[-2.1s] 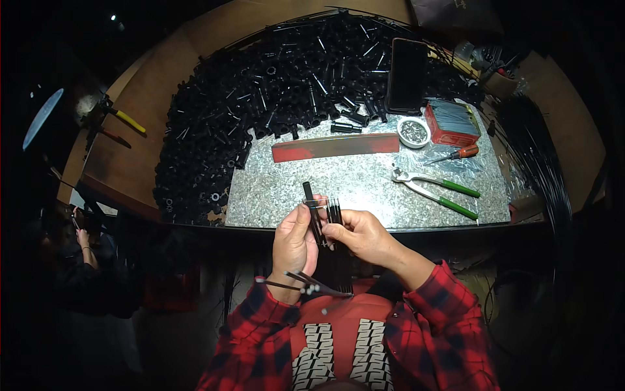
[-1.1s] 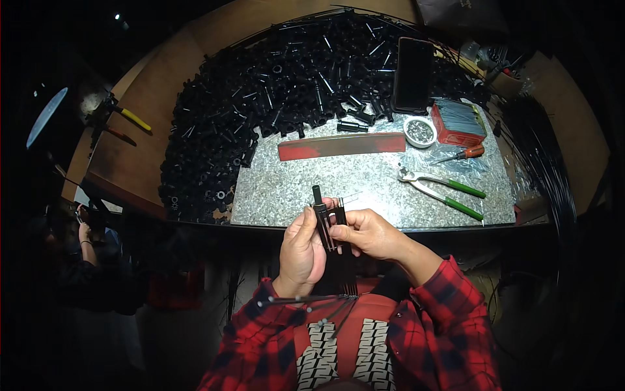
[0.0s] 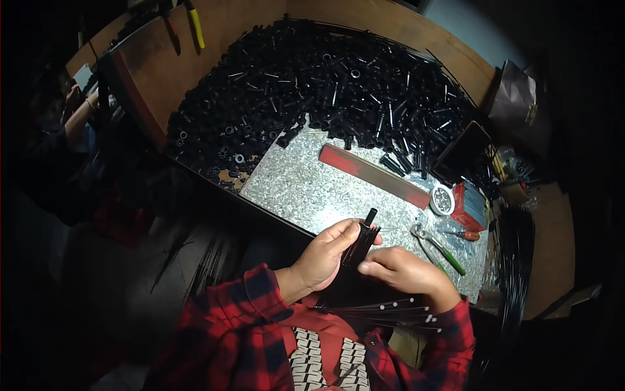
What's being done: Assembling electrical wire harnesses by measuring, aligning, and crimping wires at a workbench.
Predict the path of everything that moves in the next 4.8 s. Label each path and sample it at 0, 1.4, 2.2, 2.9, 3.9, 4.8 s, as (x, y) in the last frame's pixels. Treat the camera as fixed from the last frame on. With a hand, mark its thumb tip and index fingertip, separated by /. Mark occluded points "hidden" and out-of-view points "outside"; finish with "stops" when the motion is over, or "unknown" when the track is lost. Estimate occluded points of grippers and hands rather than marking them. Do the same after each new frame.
bundle of thin black rods: (348, 274) (349, 274) (348, 279) (345, 277) (321, 262) (321, 261)
black plastic sleeve: (392, 165) (389, 207) (382, 208) (369, 210) (334, 199) (329, 206)
left hand: (354, 224)/(372, 228) (368, 232)/(384, 240) (362, 228)/(381, 235) (355, 231)/(376, 233) (323, 223)/(349, 216) (327, 229)/(353, 223)
right hand: (362, 266)/(371, 272) (386, 196)/(390, 185) (376, 200)/(381, 190) (365, 242)/(369, 232) (342, 236)/(335, 254) (336, 245)/(334, 262)

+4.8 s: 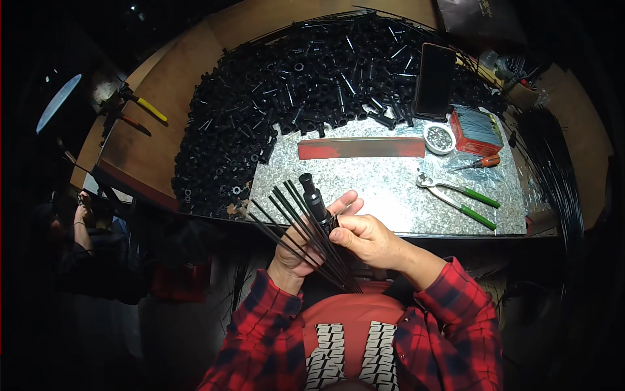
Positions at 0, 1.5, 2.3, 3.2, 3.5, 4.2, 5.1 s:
bundle of thin black rods: (322, 250) (268, 223) (255, 208) (258, 220) (260, 225) (259, 213) (277, 218)
black plastic sleeve: (313, 197) (283, 210) (261, 203) (262, 213) (260, 221) (267, 212) (285, 214)
green-handled pincers: (455, 196) (455, 196) (455, 196) (455, 196) (455, 196) (450, 193) (363, 212)
left hand: (312, 219)/(340, 204) (287, 236)/(293, 211) (283, 216)/(269, 201) (290, 221)/(279, 216) (300, 227)/(288, 216) (298, 215)/(294, 214) (331, 241)/(300, 202)
right hand: (330, 231)/(340, 247) (301, 240)/(316, 242) (290, 229)/(302, 231) (290, 235)/(301, 234) (316, 245)/(324, 231) (453, 210)/(466, 204) (379, 212)/(391, 200)

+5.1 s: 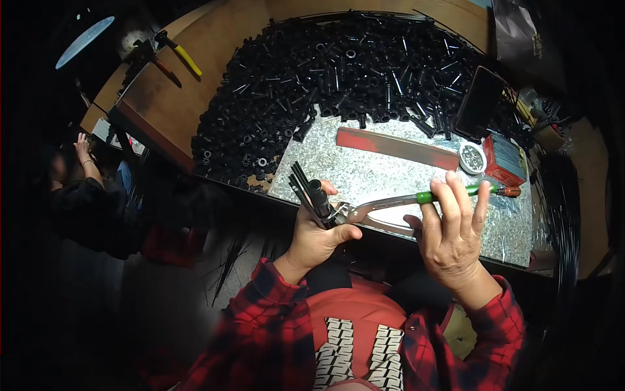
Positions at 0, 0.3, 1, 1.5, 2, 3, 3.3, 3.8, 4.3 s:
bundle of thin black rods: (311, 200) (315, 201) (337, 214) (328, 214) (334, 217) (326, 199) (328, 197) (328, 199) (324, 217)
black plastic sleeve: (319, 197) (326, 200) (349, 213) (341, 214) (346, 220) (339, 202) (342, 201) (342, 201) (340, 217)
green-handled pincers: (398, 212) (399, 227) (398, 254) (397, 252) (411, 253) (424, 222) (422, 223) (415, 227) (408, 247)
left hand: (364, 235)/(334, 189) (365, 236)/(339, 198) (374, 257)/(368, 216) (375, 256)/(360, 225) (366, 274)/(358, 213) (345, 238)/(351, 214) (351, 238)/(353, 218) (379, 239)/(353, 221) (358, 255)/(349, 220)
right hand: (415, 216)/(429, 207) (420, 234)/(430, 228) (407, 277)/(404, 249) (398, 273)/(415, 272) (426, 261)/(448, 254) (445, 243)/(459, 233) (462, 216)/(474, 220) (455, 219)/(466, 233) (432, 271)/(449, 246)

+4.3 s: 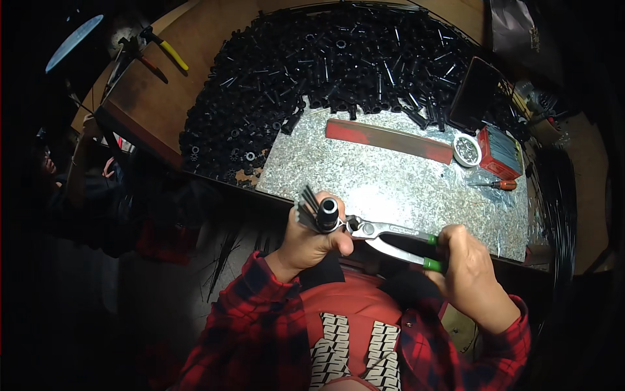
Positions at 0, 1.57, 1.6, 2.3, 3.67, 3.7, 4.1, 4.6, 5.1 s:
bundle of thin black rods: (311, 213) (344, 228) (342, 226) (349, 212) (363, 215) (361, 215) stops
black plastic sleeve: (328, 213) (361, 229) (359, 227) (371, 208) (383, 205) (381, 204) (373, 199) (374, 197) (374, 203)
green-handled pincers: (400, 243) (400, 269) (400, 265) (407, 253) (416, 247) stops
left hand: (347, 253)/(339, 216) (364, 269)/(371, 231) (363, 266)/(369, 228) (370, 256)/(380, 215) (388, 253)/(376, 222) (388, 251)/(375, 222) (385, 248)/(375, 220) stops
right hand: (425, 267)/(443, 242) (412, 306)/(423, 280) (413, 297)/(428, 263) (433, 278)/(435, 268) (437, 268)/(421, 230) (437, 268)/(421, 231) (435, 268)/(418, 227) (432, 266)/(414, 228) (409, 262)/(412, 246)

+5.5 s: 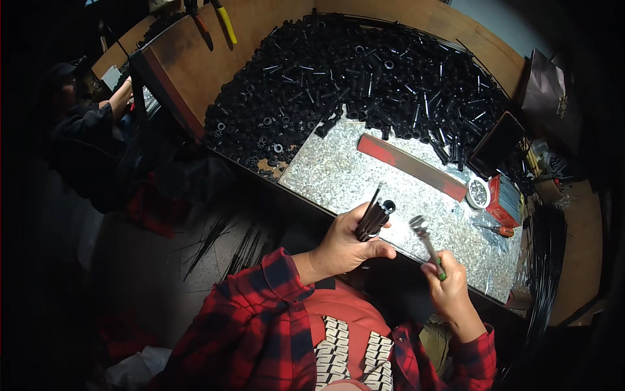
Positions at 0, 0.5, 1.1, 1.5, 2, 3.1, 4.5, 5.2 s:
bundle of thin black rods: (369, 219) (344, 225) (335, 223) (340, 223) (354, 224) (366, 232) (309, 213) (330, 217)
black plastic sleeve: (385, 211) (356, 225) (344, 223) (350, 225) (364, 225) (382, 226) (319, 212) (341, 217)
green-handled pincers: (433, 251) (483, 178) (466, 170) (473, 162) (399, 228) (412, 244) (376, 255) (385, 255)
left hand: (395, 256)/(385, 226) (374, 267)/(372, 223) (369, 253)/(361, 226) (372, 254)/(367, 223) (385, 263)/(381, 211) (386, 264)/(384, 212) (325, 255)/(348, 216) (355, 261)/(362, 223)
right hand: (422, 267)/(433, 263) (492, 201)/(492, 196) (475, 190)/(478, 188) (481, 184)/(483, 184) (379, 237)/(383, 232) (380, 245)/(378, 240) (408, 285)/(396, 237) (415, 280)/(405, 235)

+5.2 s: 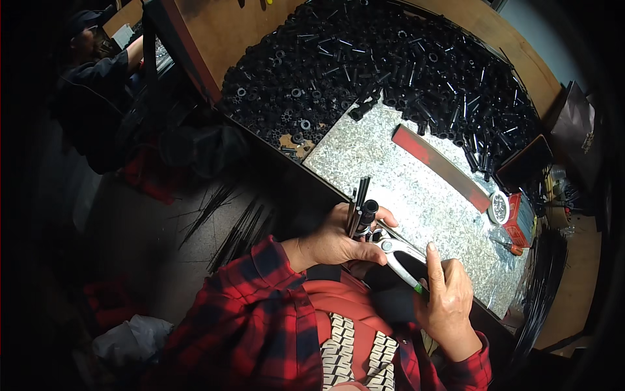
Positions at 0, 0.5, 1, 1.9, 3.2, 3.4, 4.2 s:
bundle of thin black rods: (356, 211) (362, 216) (364, 218) (351, 231) (509, 298) (435, 251) (463, 245)
black plastic sleeve: (368, 213) (375, 219) (377, 221) (364, 238) hidden hidden hidden
green-handled pincers: (407, 260) (411, 261) (412, 261) (403, 280) (476, 244) stops
left hand: (378, 263)/(388, 222) (388, 262)/(394, 224) (391, 265)/(396, 227) (379, 273)/(378, 254) (408, 305)/(400, 304) (464, 250)/(467, 175) (500, 213)/(496, 205)
right hand: (431, 289)/(434, 244) (439, 283)/(440, 245) (442, 280)/(440, 245) (429, 301)/(425, 268) (452, 298)/(454, 289) (389, 278)/(395, 278) (476, 228)/(467, 227)

